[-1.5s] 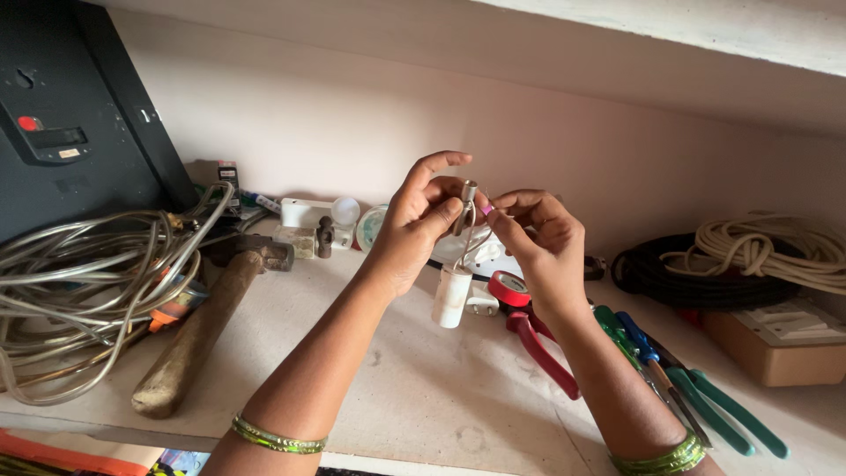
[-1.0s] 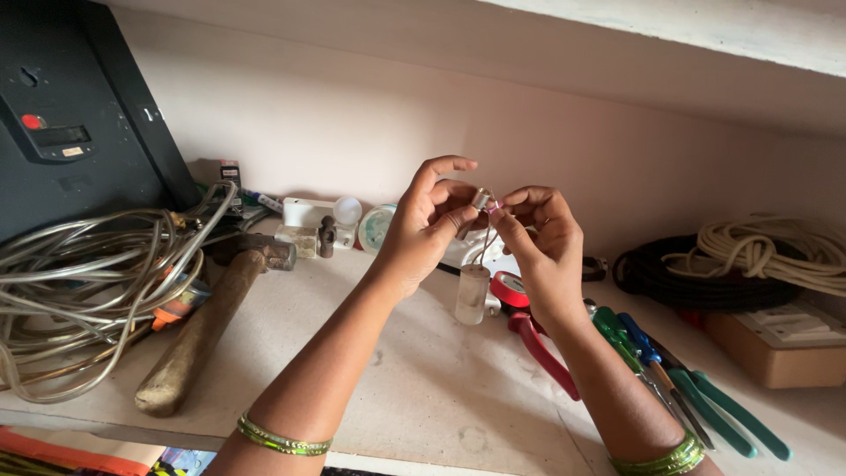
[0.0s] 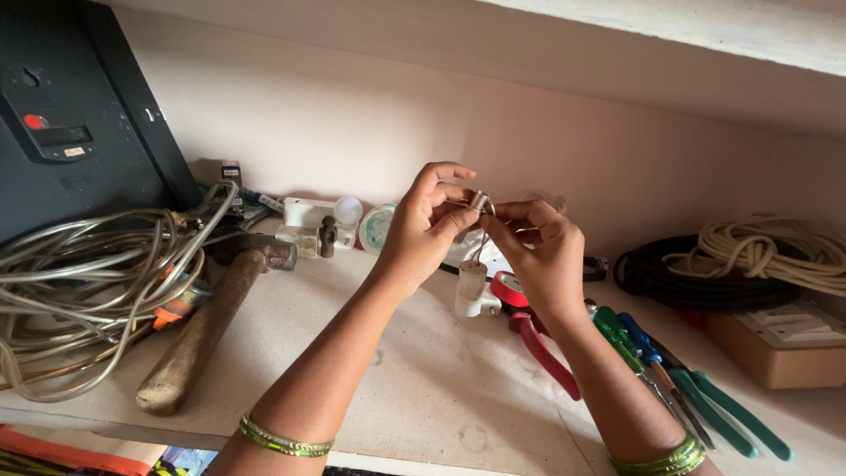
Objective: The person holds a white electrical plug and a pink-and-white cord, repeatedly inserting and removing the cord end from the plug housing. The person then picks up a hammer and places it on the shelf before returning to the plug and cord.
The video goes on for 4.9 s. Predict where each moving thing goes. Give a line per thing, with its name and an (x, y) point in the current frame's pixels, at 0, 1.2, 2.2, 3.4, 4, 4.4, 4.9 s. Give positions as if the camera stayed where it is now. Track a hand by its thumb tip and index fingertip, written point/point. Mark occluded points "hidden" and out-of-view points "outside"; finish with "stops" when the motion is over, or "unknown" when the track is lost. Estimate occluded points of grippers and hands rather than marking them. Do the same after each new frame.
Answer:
white cylindrical capacitor with wire leads: (469, 288) (489, 302) (532, 282) (472, 315) stops
small silver metal connector: (478, 202) (477, 213) (429, 195) (465, 205) stops
left hand: (477, 213)/(471, 174) (485, 223)/(481, 213) (437, 195)/(437, 191) (462, 210)/(478, 199) (466, 215)/(477, 201) (465, 212)/(476, 194) (465, 213)/(475, 193)
right hand: (487, 220)/(491, 213) (496, 223)/(500, 219) (528, 213)/(525, 207) (475, 237)/(468, 236) (475, 235)/(471, 232) stops

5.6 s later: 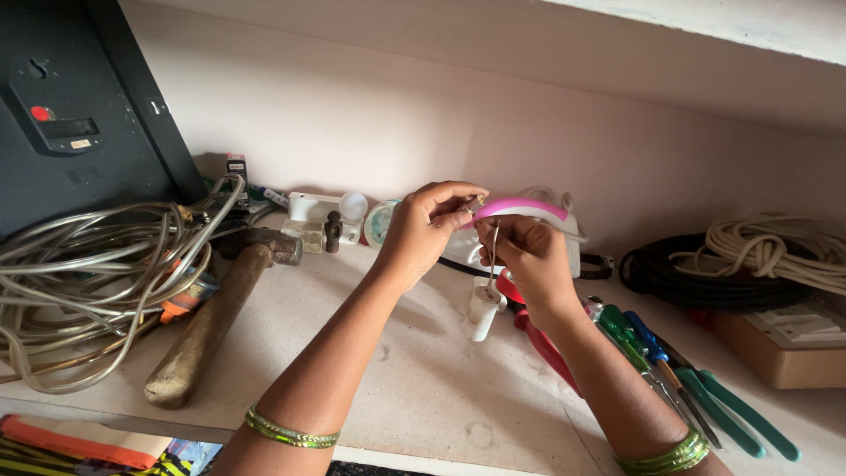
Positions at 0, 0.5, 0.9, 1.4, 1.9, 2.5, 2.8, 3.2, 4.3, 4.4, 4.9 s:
left hand: (471, 214)/(483, 193) (474, 222)/(488, 200) (479, 224)/(488, 201) (482, 228)/(489, 206) (483, 228)/(486, 205) (481, 221)/(488, 203) (479, 220)/(486, 200) (473, 230)/(482, 213) (469, 228)/(473, 214) stops
right hand: (486, 230)/(478, 230) (491, 229)/(485, 223) (493, 222)/(509, 221) (500, 224)/(515, 218) (504, 225)/(522, 216) (494, 223)/(503, 221) (491, 229)/(488, 222) (484, 234)/(484, 231) (501, 240)/(497, 223) (489, 238)/(487, 221) (494, 238)/(487, 227)

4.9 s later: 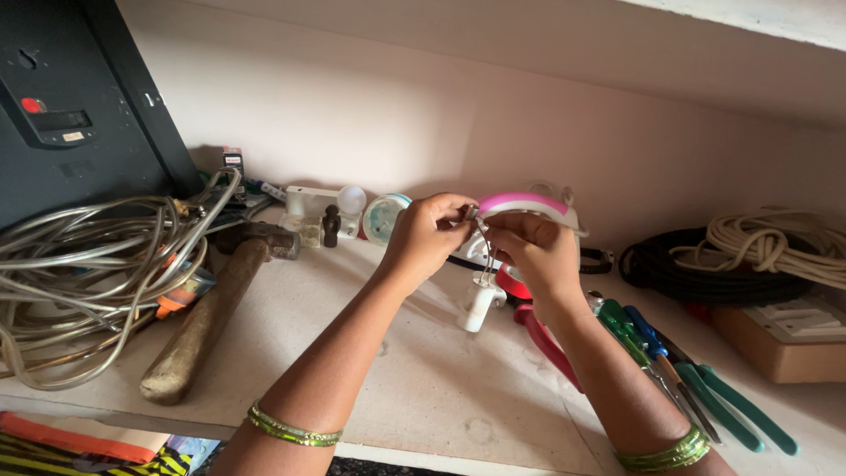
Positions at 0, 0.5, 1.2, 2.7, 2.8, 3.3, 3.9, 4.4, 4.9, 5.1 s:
white cylindrical capacitor with wire leads: (476, 303) (476, 305) (474, 305) (488, 314) (480, 304) (462, 306) (504, 313) (509, 316) (482, 278) (486, 288)
small silver metal connector: (471, 213) (473, 212) (473, 214) (481, 220) (481, 216) (472, 214) (480, 214) (482, 216) (500, 210) (505, 210)
left hand: (472, 224)/(474, 207) (473, 224)/(477, 205) (472, 224)/(477, 203) (484, 232)/(485, 211) (482, 225)/(486, 202) (475, 225)/(476, 203) (477, 221)/(481, 205) (476, 224)/(485, 210) (513, 221)/(504, 197) (515, 220)/(497, 200)
right hand: (495, 235)/(488, 224) (494, 232)/(488, 225) (491, 232)/(486, 223) (494, 230)/(514, 229) (495, 231)/(511, 224) (482, 235)/(475, 232) (494, 229)/(489, 226) (495, 229)/(493, 229) (507, 213)/(492, 209) (510, 212)/(499, 208)

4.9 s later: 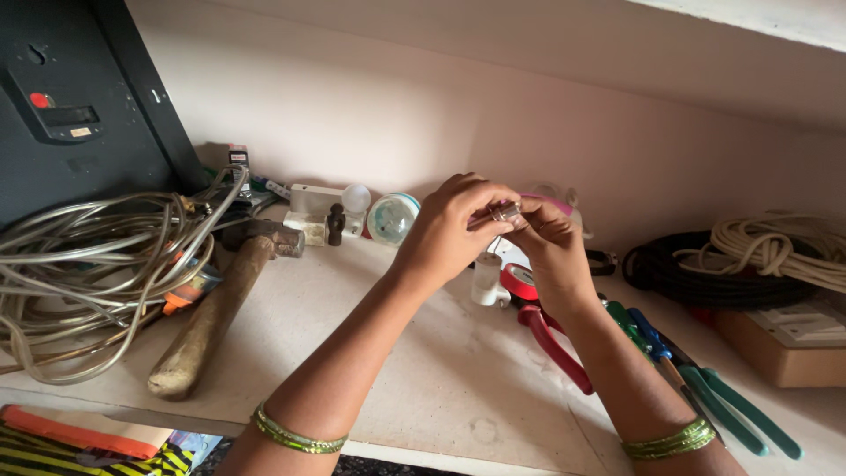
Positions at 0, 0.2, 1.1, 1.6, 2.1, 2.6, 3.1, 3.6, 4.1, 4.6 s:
white cylindrical capacitor with wire leads: (486, 279) (490, 289) (503, 286) (496, 286) (485, 303) (487, 303) (495, 303) (502, 304) (488, 308) (464, 308)
small silver metal connector: (506, 212) (511, 212) (496, 215) (490, 210) (487, 210) (486, 206) (485, 208) (492, 210) (465, 192) (478, 224)
left hand: (518, 223)/(510, 199) (521, 222)/(503, 202) (478, 209)/(499, 203) (473, 206)/(493, 201) (471, 203)/(489, 201) (475, 202)/(488, 198) (476, 205)/(487, 202) (471, 213)/(488, 204) (468, 196)/(467, 184) (492, 236)/(483, 227)
right hand: (512, 214)/(497, 211) (515, 214)/(504, 210) (511, 215)/(515, 213) (505, 215)/(511, 213) (500, 223)/(505, 216) (501, 221)/(508, 215) (502, 225)/(503, 211) (501, 222)/(504, 213) (493, 232)/(497, 227) (498, 238)/(490, 229)

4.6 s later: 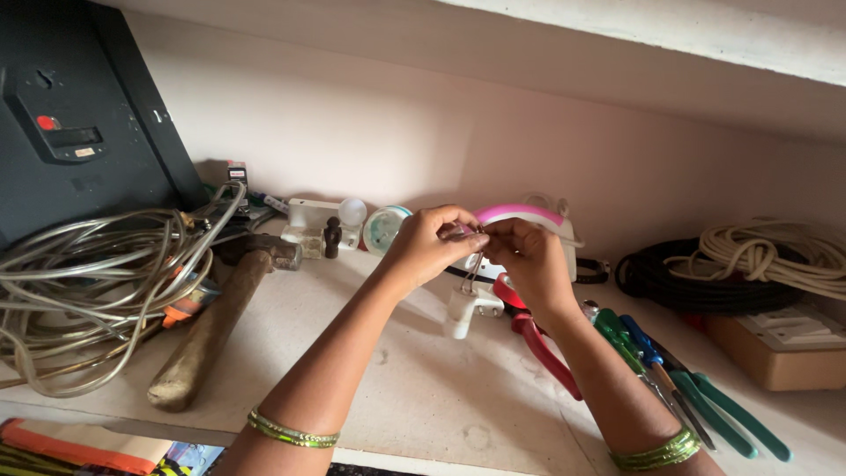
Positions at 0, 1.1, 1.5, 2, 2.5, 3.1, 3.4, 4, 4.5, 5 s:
white cylindrical capacitor with wire leads: (459, 312) (521, 311) (521, 324) (503, 314) (507, 317) (511, 317) (510, 317) (494, 304) stops
small silver metal connector: (471, 230) (453, 217) (456, 208) (467, 212) (472, 212) (475, 214) stops
left hand: (484, 242)/(475, 233) (452, 215)/(462, 210) (454, 205)/(469, 192) (466, 215)/(484, 197) (465, 216)/(486, 194) (457, 221)/(485, 191) (456, 222)/(486, 192) (481, 218)/(479, 203) (478, 215)/(477, 203) (457, 228)/(474, 209)
right hand: (491, 243)/(483, 235) (502, 226)/(505, 224) (480, 251)/(478, 243) (485, 230)/(490, 224) (485, 234)/(485, 224) (484, 235)/(486, 226) (485, 234)/(487, 225) (492, 230)/(487, 220) (495, 222)/(509, 213) (496, 227)/(524, 224)

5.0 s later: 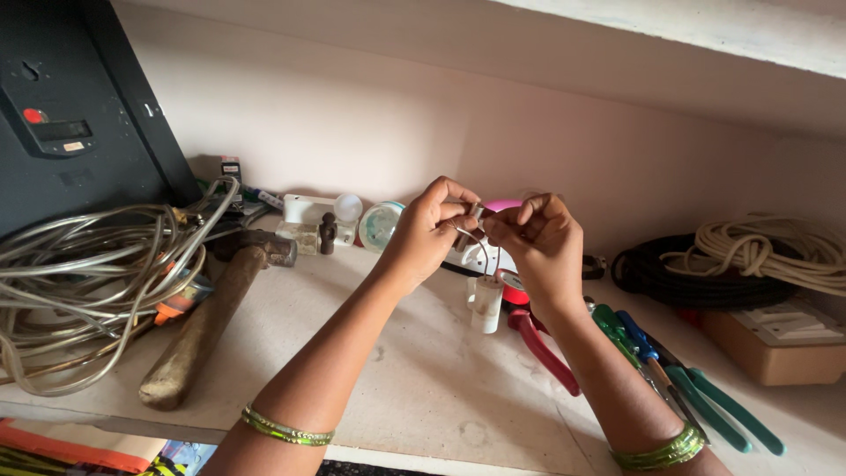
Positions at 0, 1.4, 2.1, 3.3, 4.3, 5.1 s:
white cylindrical capacitor with wire leads: (486, 304) (480, 307) (481, 296) (484, 290) (501, 289) (499, 278)
small silver metal connector: (476, 213) (477, 218) (480, 210) (481, 204) (496, 218) (474, 219)
left hand: (454, 224)/(472, 204) (476, 221)/(468, 210) (481, 222)/(479, 222) (479, 215)/(468, 207) (487, 229)/(477, 219) (459, 219)/(470, 197)
right hand: (493, 223)/(522, 220) (491, 229)/(511, 220) (494, 219)/(490, 218) (499, 218)/(492, 216) stops

